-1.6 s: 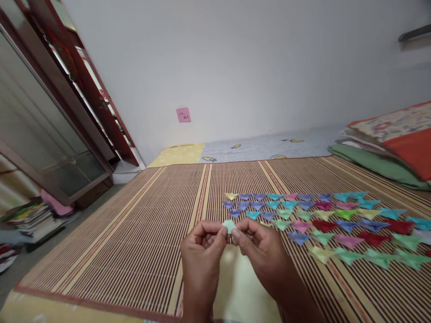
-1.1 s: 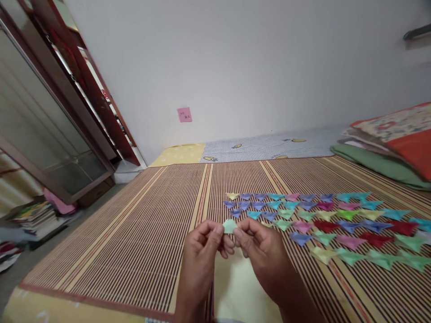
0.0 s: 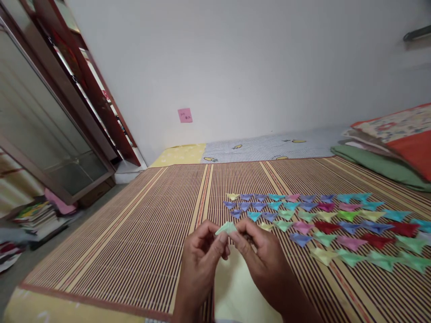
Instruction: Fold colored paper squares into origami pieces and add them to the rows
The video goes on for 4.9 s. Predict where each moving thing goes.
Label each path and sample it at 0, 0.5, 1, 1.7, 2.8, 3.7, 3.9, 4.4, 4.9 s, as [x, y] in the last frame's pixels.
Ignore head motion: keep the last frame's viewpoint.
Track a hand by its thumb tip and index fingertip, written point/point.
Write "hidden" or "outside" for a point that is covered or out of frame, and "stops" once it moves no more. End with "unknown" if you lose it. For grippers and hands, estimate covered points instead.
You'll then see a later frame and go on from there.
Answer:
light green origami piece: [227, 229] [226, 232] [227, 232] [225, 241] [225, 237] [233, 241] [231, 236] [232, 238] [229, 237]
left hand: [227, 231]/[226, 246] [230, 232]/[228, 243] [221, 227]/[224, 233] [227, 241]/[225, 242] [226, 234]/[227, 239] [233, 236]/[235, 243] [231, 235]/[233, 238] [221, 233]/[227, 241] [223, 236]/[225, 238]
right hand: [231, 232]/[233, 249] [231, 233]/[235, 253] [229, 234]/[232, 250] [226, 245]/[219, 248] [243, 233]/[238, 240] [238, 234]/[235, 242] [239, 233]/[234, 244] [239, 234]/[237, 245] [239, 234]/[238, 246]

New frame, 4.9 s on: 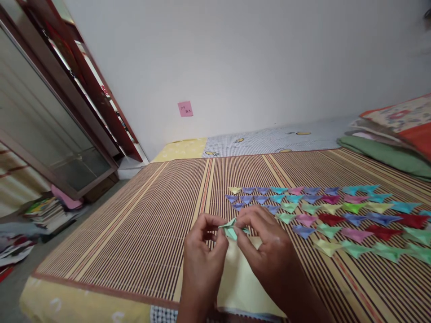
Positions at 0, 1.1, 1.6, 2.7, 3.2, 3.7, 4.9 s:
light green origami piece: [230, 229] [226, 229] [230, 234] [231, 232] [235, 227] [237, 226] [239, 226]
left hand: [224, 228]/[226, 229] [218, 223]/[219, 227] [223, 230]/[236, 235] [229, 233]/[237, 239] [229, 231]/[239, 233] stops
right hand: [241, 225]/[240, 237] [237, 227]/[237, 239] [241, 229]/[239, 239] [242, 231]/[238, 237] [241, 229]/[241, 234] [247, 232]/[242, 229] [247, 219]/[245, 227]

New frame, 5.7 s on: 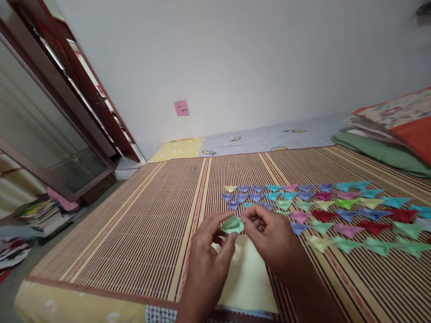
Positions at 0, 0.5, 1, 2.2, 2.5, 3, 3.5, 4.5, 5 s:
light green origami piece: [233, 225] [278, 208] [251, 213] [242, 216] stops
left hand: [234, 231]/[238, 215] [221, 219]/[220, 211] [223, 219]/[223, 216] [209, 215]/[211, 213] [212, 218]/[212, 217] [194, 279]/[196, 267] outside outside outside
right hand: [243, 217]/[242, 225] [287, 201]/[285, 207] [256, 205]/[257, 207] [253, 207]/[251, 209] [260, 229]/[261, 237] [237, 303]/[223, 292] [233, 284]/[230, 298] [231, 282]/[228, 297] [228, 290]/[226, 291]

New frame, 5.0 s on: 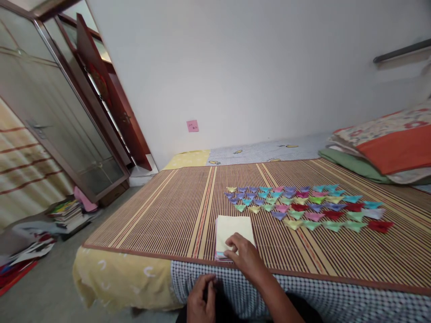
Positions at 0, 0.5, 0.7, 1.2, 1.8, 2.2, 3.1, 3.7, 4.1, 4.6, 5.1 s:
pale yellow paper square: [235, 233] [235, 232] [235, 232] [235, 231] [239, 225] [241, 193] [238, 191] [235, 186] [230, 185] [234, 188] [232, 190]
left hand: [213, 280]/[217, 279] [212, 280]/[217, 280] [213, 280]/[218, 280] [213, 279]/[218, 279] [214, 280]/[219, 282] [221, 218]/[225, 214] [229, 190]/[231, 191] [224, 192]/[225, 193] [222, 188]/[219, 192] [223, 188]/[218, 185] [227, 189]/[226, 188]
right hand: [229, 250]/[227, 249] [228, 247]/[228, 252] [227, 247]/[227, 252] [230, 246]/[228, 250] [240, 237]/[233, 238] [256, 201]/[250, 201] unknown

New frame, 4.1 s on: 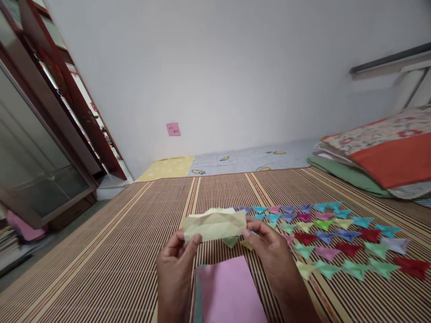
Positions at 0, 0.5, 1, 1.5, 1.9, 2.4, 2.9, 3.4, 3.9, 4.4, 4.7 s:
pale yellow paper square: [214, 225] [220, 231] [217, 236] [218, 230] [216, 236] [223, 244] [220, 238] [225, 243] [231, 245] [222, 251] [219, 238]
left hand: [201, 234]/[196, 237] [203, 231]/[197, 220] [209, 234]/[208, 227] [218, 237]/[215, 230] [212, 235]/[213, 232] [212, 236]/[214, 251] [211, 235]/[211, 240] [216, 237]/[217, 250] [212, 236]/[216, 241] [210, 238]/[208, 237] [199, 236]/[194, 241]
right hand: [242, 228]/[243, 235] [238, 228]/[241, 218] [232, 235]/[234, 232] [236, 230]/[238, 237] [230, 241]/[232, 247] [237, 231]/[238, 244] [237, 233]/[236, 241] [233, 235]/[234, 246] [237, 231]/[240, 244] [228, 235]/[230, 249] [241, 228]/[241, 238]

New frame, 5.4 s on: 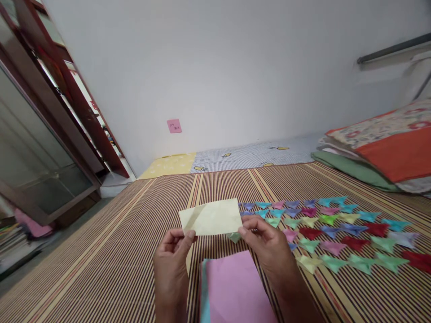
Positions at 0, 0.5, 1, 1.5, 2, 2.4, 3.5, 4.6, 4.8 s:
pale yellow paper square: [211, 218] [208, 220] [210, 236] [213, 241] [207, 230] [205, 224] [203, 221] [216, 229] [215, 224]
left hand: [195, 229]/[187, 235] [191, 227]/[175, 217] [197, 229]/[190, 224] [196, 225]/[202, 225] [205, 230]/[207, 231] [204, 230]/[207, 232] [206, 229]/[205, 230] [208, 235]/[207, 222] [206, 234]/[206, 223]
right hand: [240, 226]/[242, 236] [232, 229]/[240, 236] [227, 234]/[226, 226] [228, 231]/[234, 241] [233, 240]/[226, 222] [224, 242]/[221, 249] [229, 231]/[229, 223] [231, 241]/[232, 242] [229, 233]/[232, 246]

